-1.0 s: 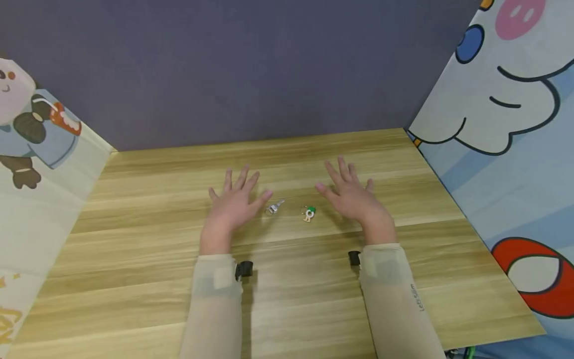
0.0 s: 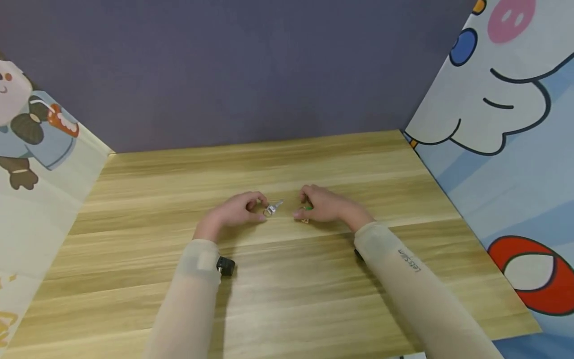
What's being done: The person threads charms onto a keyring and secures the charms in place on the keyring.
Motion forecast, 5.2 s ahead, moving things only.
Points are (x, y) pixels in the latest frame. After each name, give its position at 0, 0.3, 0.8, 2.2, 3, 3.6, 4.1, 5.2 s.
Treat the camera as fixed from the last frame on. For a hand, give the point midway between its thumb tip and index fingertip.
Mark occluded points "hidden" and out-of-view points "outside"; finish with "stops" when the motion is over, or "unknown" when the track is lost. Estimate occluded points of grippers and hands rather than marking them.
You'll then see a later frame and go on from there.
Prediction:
small silver key with ring: (273, 208) (273, 208) (273, 208) (270, 209) (269, 212) (270, 211) (269, 211) (278, 191)
green and white charm with ring: (307, 212) (309, 209) (312, 208) (315, 207) (317, 204) (318, 209) (323, 213) (307, 193)
left hand: (269, 214) (269, 215) (269, 218) (262, 219) (260, 220) (261, 219) (260, 219) (275, 182)
right hand: (300, 210) (304, 214) (306, 213) (310, 215) (313, 210) (310, 211) (312, 212) (301, 180)

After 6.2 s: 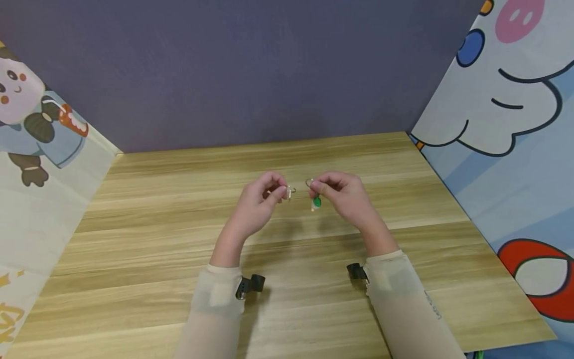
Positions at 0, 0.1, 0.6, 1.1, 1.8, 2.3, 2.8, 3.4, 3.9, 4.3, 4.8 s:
small silver key with ring: (290, 192) (292, 192) (298, 197) (301, 199) (300, 205) (301, 204) (302, 199) (302, 201) (298, 203) stops
green and white charm with ring: (316, 201) (319, 200) (315, 206) (311, 204) (313, 211) stops
left hand: (288, 189) (289, 191) (297, 197) (299, 200) (299, 199) (304, 199) (305, 196) (306, 197) (301, 197) (299, 199) (296, 202)
right hand: (313, 186) (313, 188) (305, 199) (306, 197) (307, 206) (306, 208) (304, 206) (306, 202) (305, 195) (303, 197) (300, 198)

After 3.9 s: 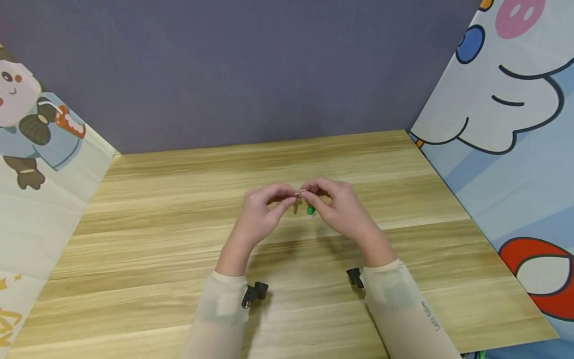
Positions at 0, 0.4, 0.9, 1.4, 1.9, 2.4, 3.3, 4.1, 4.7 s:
left hand: (299, 198) (297, 199) (294, 202) (293, 202) (294, 197) (296, 199) (291, 202) (292, 204) (289, 208)
right hand: (304, 196) (301, 197) (298, 198) (300, 198) (300, 196) (300, 199) (297, 201) (294, 203) (292, 205)

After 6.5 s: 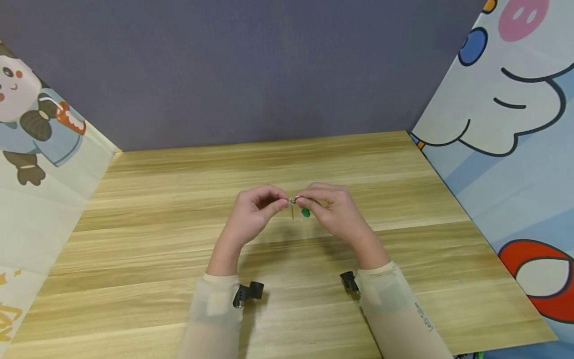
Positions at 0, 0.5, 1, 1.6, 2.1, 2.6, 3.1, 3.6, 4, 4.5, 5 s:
small silver key with ring: (292, 207) (294, 201) (296, 201) (292, 200) (291, 200) (293, 202) (295, 205) (297, 206) (300, 208) (292, 200) (280, 203)
green and white charm with ring: (306, 212) (308, 207) (308, 204) (306, 203) (308, 205) (311, 205) (311, 206) (312, 209) (312, 210) (312, 210) (314, 199)

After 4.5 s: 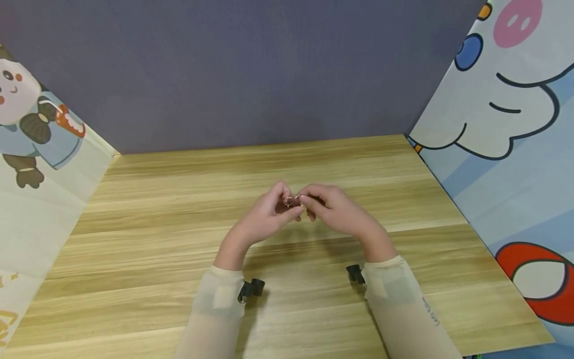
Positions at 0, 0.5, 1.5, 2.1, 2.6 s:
small silver key with ring: (291, 202) (280, 206) (268, 211) (268, 221) (270, 229)
green and white charm with ring: (311, 212) (313, 202) (307, 216) (305, 219) (304, 224)
left hand: (296, 207) (285, 208) (274, 214) (274, 227) (274, 232)
right hand: (299, 204) (306, 209) (303, 219) (305, 225) (303, 230)

